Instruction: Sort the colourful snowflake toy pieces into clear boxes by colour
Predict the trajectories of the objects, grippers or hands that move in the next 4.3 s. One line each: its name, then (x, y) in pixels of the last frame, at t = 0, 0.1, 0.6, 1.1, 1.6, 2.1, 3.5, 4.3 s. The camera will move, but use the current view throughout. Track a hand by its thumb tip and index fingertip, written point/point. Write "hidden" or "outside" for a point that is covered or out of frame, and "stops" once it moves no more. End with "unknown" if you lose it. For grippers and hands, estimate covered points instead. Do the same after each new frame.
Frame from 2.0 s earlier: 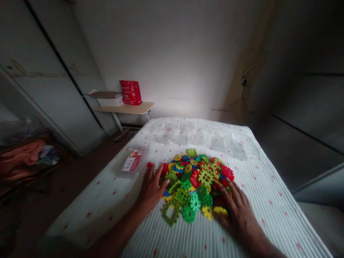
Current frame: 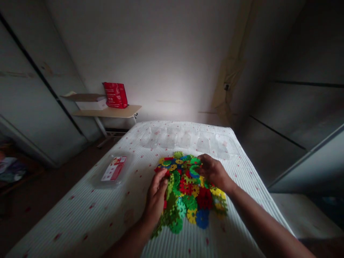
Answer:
left hand: (165, 179)/(166, 170) (168, 176)/(169, 168) (165, 180)/(167, 176) (171, 187)/(177, 178) (166, 211)/(169, 187) (173, 244)/(177, 197) (177, 194)/(186, 190) (171, 166)/(172, 158)
right hand: (197, 170)/(197, 164) (193, 169)/(192, 160) (203, 179)/(202, 179) (192, 175)/(188, 168) (212, 228)/(199, 212) (198, 207)/(190, 189) (198, 161)/(196, 159) (207, 167)/(204, 160)

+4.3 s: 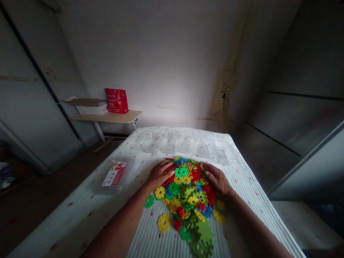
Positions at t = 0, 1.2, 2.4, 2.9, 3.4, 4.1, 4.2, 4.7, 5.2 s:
left hand: (171, 171)/(173, 164) (178, 165)/(179, 158) (167, 218)/(173, 182) (181, 231)/(179, 192) (160, 195)/(160, 178) (140, 180)/(145, 176) (141, 180)/(145, 174) (153, 183)/(154, 173) (163, 165)/(165, 160)

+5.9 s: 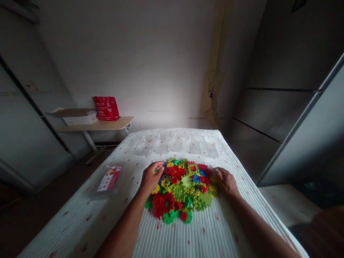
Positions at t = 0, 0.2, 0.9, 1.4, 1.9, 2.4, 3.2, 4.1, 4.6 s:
left hand: (163, 168)/(165, 164) (154, 172)/(155, 169) (150, 171)/(151, 172) stops
right hand: (217, 170)/(213, 173) (216, 171)/(213, 173) (215, 173)/(212, 173) (214, 173)/(212, 174) (214, 173)/(212, 173) (218, 169)/(216, 166) (214, 151)/(215, 150) (210, 159)/(209, 152) (212, 162)/(209, 161)

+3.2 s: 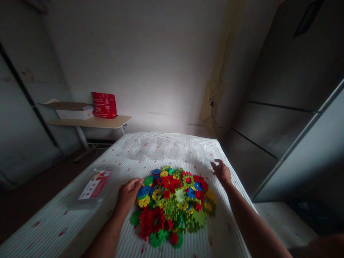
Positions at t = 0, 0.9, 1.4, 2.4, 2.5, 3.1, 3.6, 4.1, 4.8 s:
right hand: (212, 162)/(213, 161) (207, 172)/(207, 163) (209, 175)/(206, 173) (207, 177)/(204, 174) (207, 177)/(203, 174) (207, 177)/(204, 174) (209, 177)/(207, 174) (215, 187)/(214, 185) (201, 224)/(194, 205)

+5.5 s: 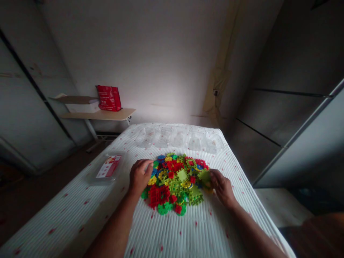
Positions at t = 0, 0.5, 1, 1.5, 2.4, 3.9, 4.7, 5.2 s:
light green solid square piece: (204, 176) (209, 170) (207, 172) (192, 177) (185, 181) (185, 180) (186, 177) (217, 143)
left hand: (152, 165)/(154, 163) (181, 176)/(176, 172) (180, 179)/(178, 174) (178, 179)/(179, 176) (177, 179)/(181, 176) (180, 183)/(181, 178) (180, 180)/(182, 175) (169, 172)/(175, 168)
right hand: (211, 175)/(207, 174) (213, 173)/(213, 168) (212, 173)/(212, 171) (198, 174)/(193, 171) (191, 178)/(184, 174) (189, 183)/(183, 174) (189, 182)/(186, 178) (219, 142)/(221, 141)

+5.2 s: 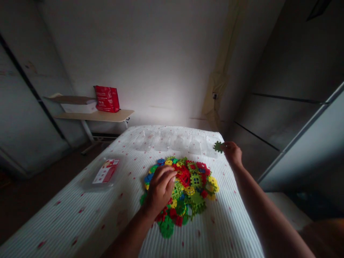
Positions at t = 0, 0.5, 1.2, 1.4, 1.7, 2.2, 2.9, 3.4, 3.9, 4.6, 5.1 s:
light green solid square piece: (219, 147) (210, 150) stops
light green lattice square piece: (196, 181) (196, 181) (196, 181) (196, 181) (196, 181) (196, 181) (195, 180) (195, 180) (219, 141) (213, 151) (213, 151)
left hand: (172, 178)/(178, 174) (150, 168)/(154, 166) (148, 167)/(150, 166) (147, 168)/(150, 167) (149, 169)/(152, 167) stops
right hand: (221, 146)/(223, 145) (211, 147)/(214, 146) (203, 162)/(200, 160) (191, 167)/(195, 164) (193, 170)/(193, 159) (203, 184)/(193, 173) (200, 187)/(193, 173) (198, 187)/(192, 171) (217, 146)/(218, 140) (213, 161)/(209, 160) (213, 167)/(211, 167)

